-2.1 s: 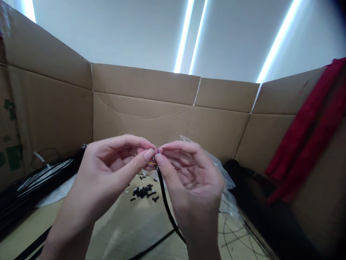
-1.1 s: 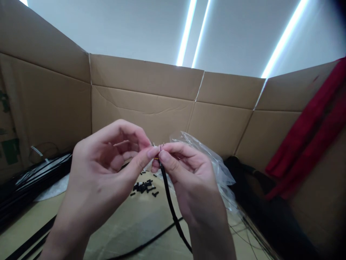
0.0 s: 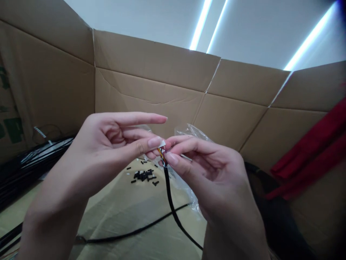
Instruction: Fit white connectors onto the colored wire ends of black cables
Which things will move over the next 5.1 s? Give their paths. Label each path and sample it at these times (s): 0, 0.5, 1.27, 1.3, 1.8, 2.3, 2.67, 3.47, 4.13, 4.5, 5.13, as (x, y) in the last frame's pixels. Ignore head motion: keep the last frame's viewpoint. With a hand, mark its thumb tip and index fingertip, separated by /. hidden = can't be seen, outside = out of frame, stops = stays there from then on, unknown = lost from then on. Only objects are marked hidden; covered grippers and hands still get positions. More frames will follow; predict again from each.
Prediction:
black cable with colored wire ends: (175, 214) (171, 211) (169, 203) (168, 203) (167, 203) (166, 190) (165, 169) (166, 170) (168, 167) (168, 162) (163, 157)
left hand: (166, 139)/(168, 119) (166, 142)/(167, 123) (162, 138)/(157, 114) (162, 137)/(158, 114) (164, 135)/(162, 116) (164, 139)/(163, 112) (159, 139)/(159, 114) (164, 136)/(155, 105) (166, 136)/(155, 107) (165, 136)/(149, 106) (162, 133)/(144, 103)
right hand: (161, 152)/(166, 160) (160, 156)/(164, 167) (161, 147)/(161, 157) (161, 147)/(161, 157) (160, 145)/(160, 154) (164, 147)/(161, 154) (168, 146)/(162, 153) (180, 152)/(165, 158) (169, 162)/(165, 156) unknown

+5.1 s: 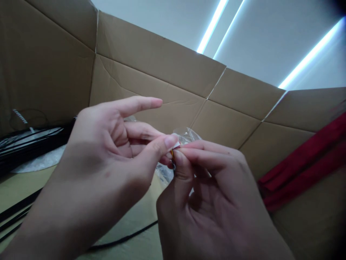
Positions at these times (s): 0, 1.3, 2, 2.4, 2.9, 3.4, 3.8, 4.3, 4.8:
black cable with colored wire ends: (174, 166) (174, 174) (175, 224) (175, 221) (179, 192) (181, 185) (180, 219) (181, 224) (178, 222)
small white connector: (175, 144) (177, 145) (176, 140) (177, 143) (186, 145) (187, 147) (181, 143) (179, 144) (169, 138)
left hand: (177, 138)/(155, 98) (182, 137)/(164, 94) (172, 131)/(163, 91) (185, 125)/(161, 88) (189, 110)/(161, 100) (187, 123)/(168, 102) (178, 133)/(161, 100) (179, 128)/(163, 102) (170, 130)/(152, 102)
right hand: (177, 160)/(174, 159) (190, 154)/(174, 159) (169, 147)/(167, 152) (174, 149)/(170, 156) (184, 148)/(178, 155) (187, 148)/(181, 156) (178, 149)/(175, 155) (179, 150)/(176, 157) (170, 152)/(180, 149)

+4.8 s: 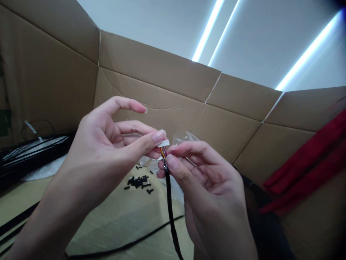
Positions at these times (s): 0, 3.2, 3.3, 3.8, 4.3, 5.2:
black cable with colored wire ends: (171, 215) (142, 194) (152, 183) (178, 197) (171, 187) (168, 178)
small white connector: (163, 143) (144, 134) (144, 135) (154, 146) (153, 145) (155, 148)
left hand: (163, 136)/(148, 113) (153, 136)/(145, 123) (164, 144)/(152, 122) (166, 159)/(150, 122) (166, 155)/(144, 123) (166, 152)/(145, 127)

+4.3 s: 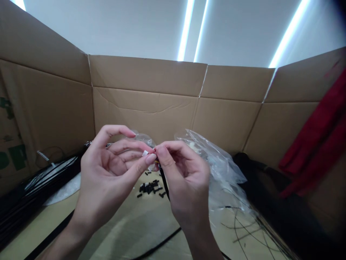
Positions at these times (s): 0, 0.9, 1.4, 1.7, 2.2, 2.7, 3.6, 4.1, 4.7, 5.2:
black cable with colored wire ends: (166, 189) (163, 181) (161, 182) (160, 186) (155, 212) (132, 237) (134, 229) (138, 201) (142, 211) (148, 201)
small white connector: (145, 154) (146, 156) (145, 156) (145, 154) (132, 142) (134, 145) stops
left hand: (159, 160)/(133, 137) (158, 158)/(134, 140) (157, 156)/(142, 140) (157, 159)/(140, 137) (139, 140)/(118, 125) (139, 143)/(115, 122) (139, 141)/(104, 110) (140, 147)/(111, 114) (138, 152)/(120, 114) (147, 158)/(135, 123)
right hand: (156, 144)/(154, 152) (160, 143)/(157, 161) (159, 146)/(160, 165) (157, 145)/(157, 162) (141, 160)/(145, 163) (146, 161)/(139, 163) (138, 165)/(133, 169) (132, 166)/(130, 172) (140, 172)/(137, 183) (142, 150)/(142, 159)

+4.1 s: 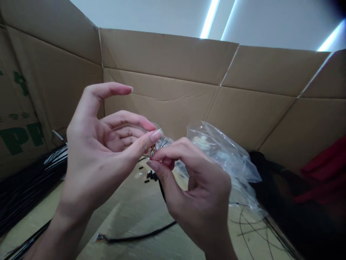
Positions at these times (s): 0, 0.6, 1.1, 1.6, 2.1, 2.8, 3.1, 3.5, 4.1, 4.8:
black cable with colored wire ends: (164, 196) (173, 211) (177, 199) (187, 194) (194, 228) (228, 195) (242, 204) hidden (287, 244) (264, 230)
small white connector: (159, 134) (160, 135) (161, 135) (179, 130) (187, 129) (207, 130) (220, 130) (230, 135) (240, 141) hidden
left hand: (165, 135)/(134, 93) (162, 142)/(153, 91) (174, 149)/(160, 108) (179, 144)/(156, 114) (176, 141)/(175, 125) (190, 146)/(209, 144) (194, 152)/(226, 142) (224, 155)/(241, 156) (236, 151)/(248, 145) (237, 146)/(235, 163)
right hand: (153, 157)/(151, 163) (164, 164)/(161, 177) (168, 140)/(168, 150) (184, 139)/(199, 127) (177, 151)/(183, 138) (200, 141)/(212, 146) (228, 134)/(217, 146) (231, 149)/(240, 179) (249, 137)/(236, 163) (228, 140)/(222, 165)

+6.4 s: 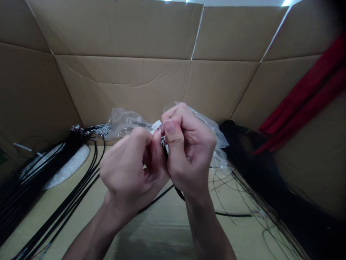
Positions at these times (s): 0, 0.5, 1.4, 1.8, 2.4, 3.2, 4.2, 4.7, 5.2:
black cable with colored wire ends: (180, 194) (180, 190) (172, 189) (168, 190) (169, 189) (168, 184) hidden hidden (122, 177)
small white connector: (156, 125) (159, 118) (156, 123) (148, 124) (149, 119) (143, 109) hidden hidden (108, 121)
left hand: (161, 137)/(155, 158) (164, 128)/(167, 145) (154, 129)/(159, 152) (149, 133)/(149, 156) (148, 133)/(146, 155) (139, 111)/(146, 134) unknown
right hand: (168, 117)/(169, 145) (172, 113)/(169, 146) (159, 126)/(159, 152) (155, 124)/(154, 153) (162, 118)/(157, 146) (146, 134)/(154, 127) unknown

